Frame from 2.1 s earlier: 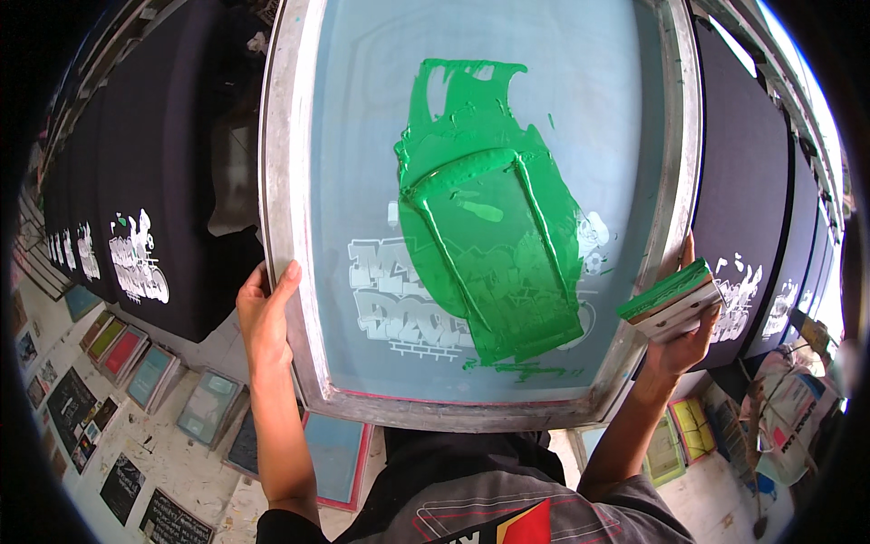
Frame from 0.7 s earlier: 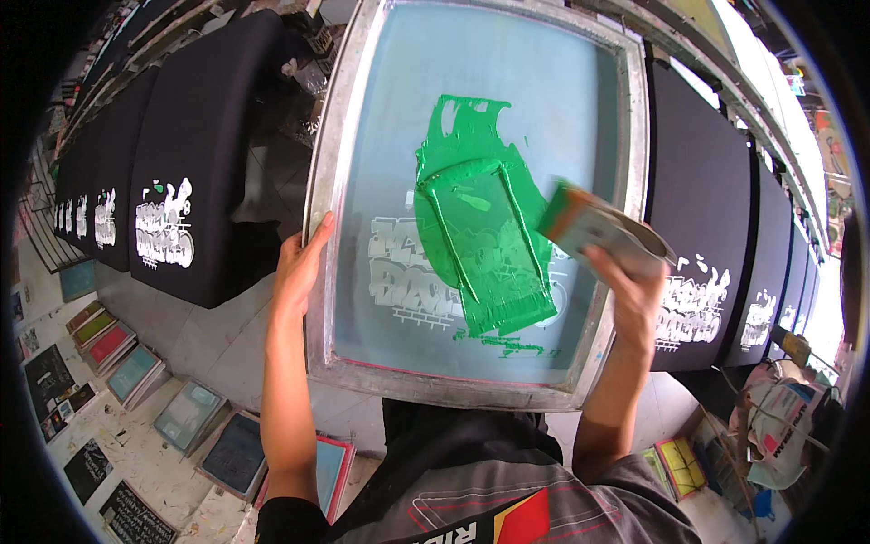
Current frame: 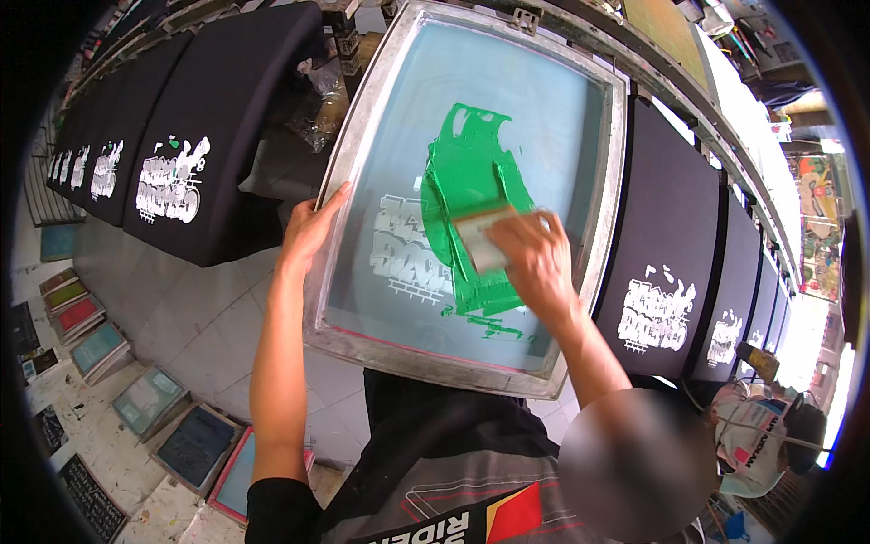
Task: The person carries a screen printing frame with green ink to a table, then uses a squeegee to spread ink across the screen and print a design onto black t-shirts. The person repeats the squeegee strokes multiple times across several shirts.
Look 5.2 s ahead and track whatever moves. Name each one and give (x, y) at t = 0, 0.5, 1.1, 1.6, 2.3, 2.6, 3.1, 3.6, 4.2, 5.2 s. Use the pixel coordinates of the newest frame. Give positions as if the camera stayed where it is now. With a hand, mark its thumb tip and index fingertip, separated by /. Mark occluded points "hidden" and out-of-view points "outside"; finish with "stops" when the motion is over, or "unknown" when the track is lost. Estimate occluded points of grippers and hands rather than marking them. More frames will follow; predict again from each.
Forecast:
metal screen frame with green ink: (472, 201) (473, 195) (473, 202) (476, 201) (476, 182) (479, 201) (402, 230) (258, 366) (268, 413) (498, 230)
squeegee with green-inked blade: (489, 238) (512, 314) (477, 192) (559, 229) (594, 274) (607, 263) (554, 271) (311, 366) (318, 425) (615, 289)
left hand: (351, 187)/(342, 208) (348, 185)/(340, 206) (353, 184)/(345, 203) (353, 185)/(340, 198) (327, 232)/(322, 244) (325, 216)/(323, 235) (229, 318)/(244, 317) (228, 473)/(241, 464) (245, 495)/(256, 480) (318, 238)/(306, 281)
right hand: (512, 251)/(494, 234) (521, 332)/(511, 308) (497, 199)/(481, 182) (553, 228)/(561, 218) (615, 265)/(604, 256) (632, 250)/(614, 247) (579, 252)/(561, 234) (313, 392)/(336, 297) (320, 452)/(336, 362) (633, 269)/(616, 261)

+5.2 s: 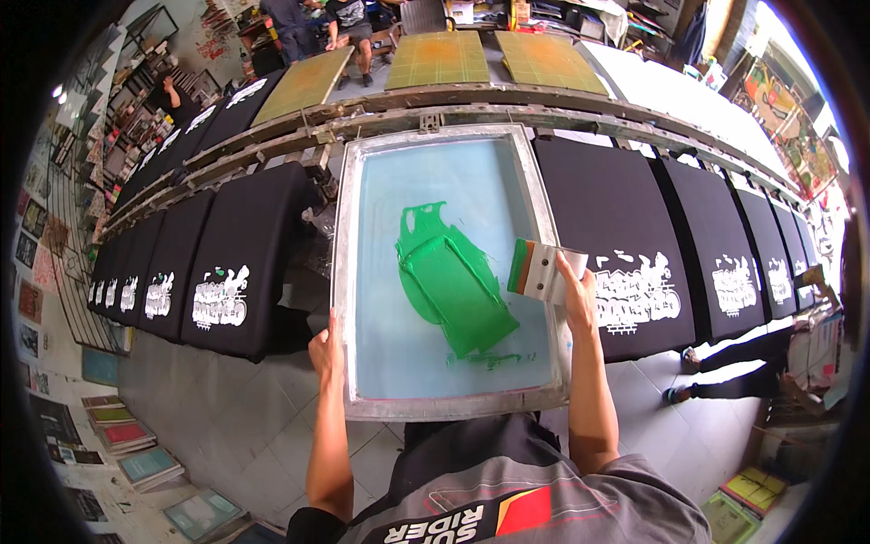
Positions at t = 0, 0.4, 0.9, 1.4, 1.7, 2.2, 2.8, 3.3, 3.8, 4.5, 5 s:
metal screen frame with green ink: (449, 272) (445, 255) (445, 249) (444, 255) (445, 254) (441, 256) (441, 256) (441, 256) (441, 256) hidden hidden
squeegee with green-inked blade: (545, 272) (539, 264) (539, 255) (542, 270) (542, 268) (541, 269) (541, 269) (541, 269) (541, 269) hidden hidden
left hand: (331, 310)/(329, 346) (334, 289)/(330, 326) (347, 288)/(340, 306) (349, 286)/(348, 298) (345, 286)/(342, 296) (327, 395)/(344, 405) (353, 473)/(366, 475) outside (346, 491)/(355, 493) (301, 474)/(313, 476) (270, 476)/(274, 473)
right hand: (560, 253)/(553, 258) (555, 250)/(553, 250) (562, 242)/(555, 245) (555, 249)/(563, 255) (560, 252)/(577, 244) (604, 374)/(614, 363) (458, 433)/(470, 427) (398, 445)/(409, 436) (435, 421)/(445, 415) (318, 376)/(329, 369) (231, 369)/(238, 370)

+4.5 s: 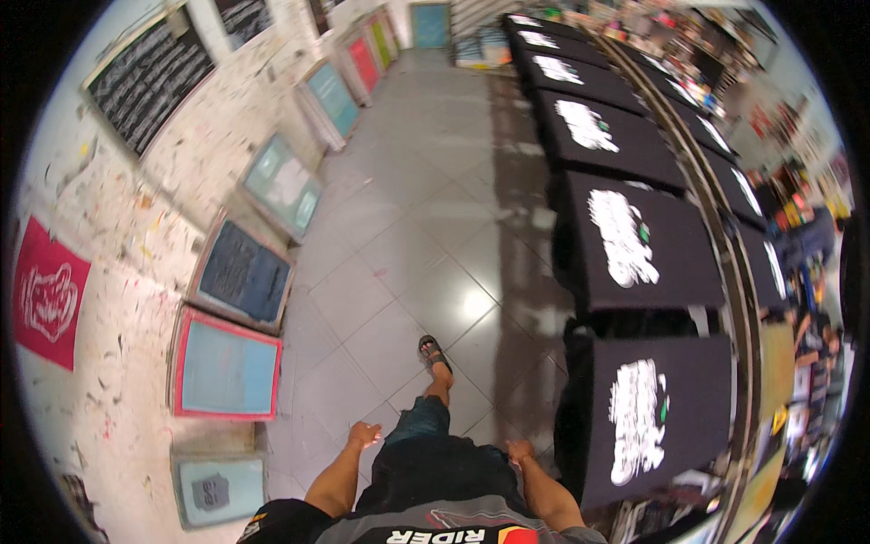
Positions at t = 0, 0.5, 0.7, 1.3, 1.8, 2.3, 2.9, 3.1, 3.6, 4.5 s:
light blue screen frame with white patch: (333, 98) (333, 98) (333, 98) (333, 98) (333, 98) (333, 98) (333, 98) (339, 95) (354, 93) (400, 114)
left hand: (381, 422)/(381, 432) (363, 354)/(368, 356) (371, 295)/(375, 302) (339, 223)/(342, 228) (325, 137)/(328, 143) (315, 90)/(312, 94) (317, 83)/(310, 80) (325, 81)/(316, 77) (347, 75)/(343, 72) (363, 70)/(371, 68)
right hand: (505, 441)/(510, 447) (505, 313)/(504, 323) (494, 277)/(496, 286) (485, 212)/(489, 217) (436, 138)/(443, 141) (426, 129)/(430, 133) (421, 97)/(422, 104) (407, 111)/(408, 116) (391, 104)/(392, 112) (406, 105)/(397, 120)

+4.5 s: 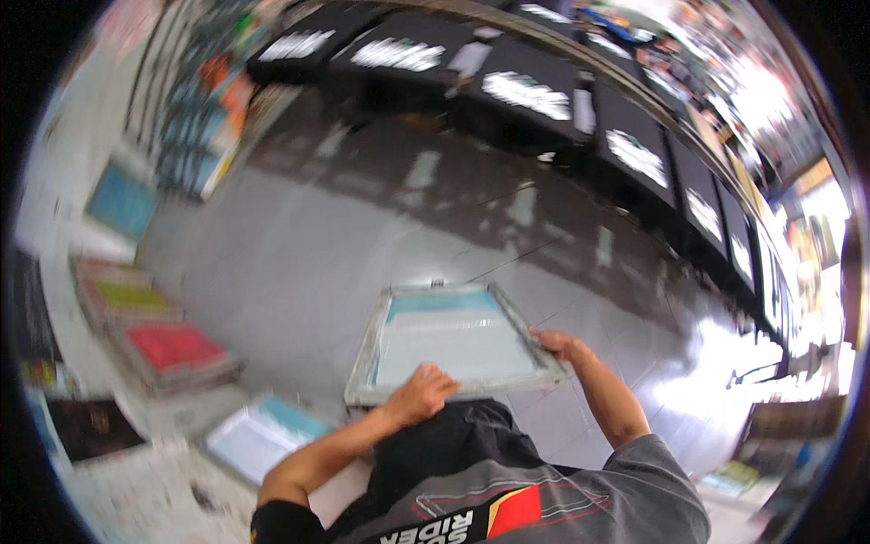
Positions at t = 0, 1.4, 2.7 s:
light blue screen frame with white patch: (451, 340) (692, 410) (716, 244)
left hand: (441, 402)/(459, 384) (707, 323)/(700, 321) (719, 246)/(713, 247)
right hand: (528, 327)/(525, 346) (654, 461)/(643, 464) (754, 280)/(748, 287)

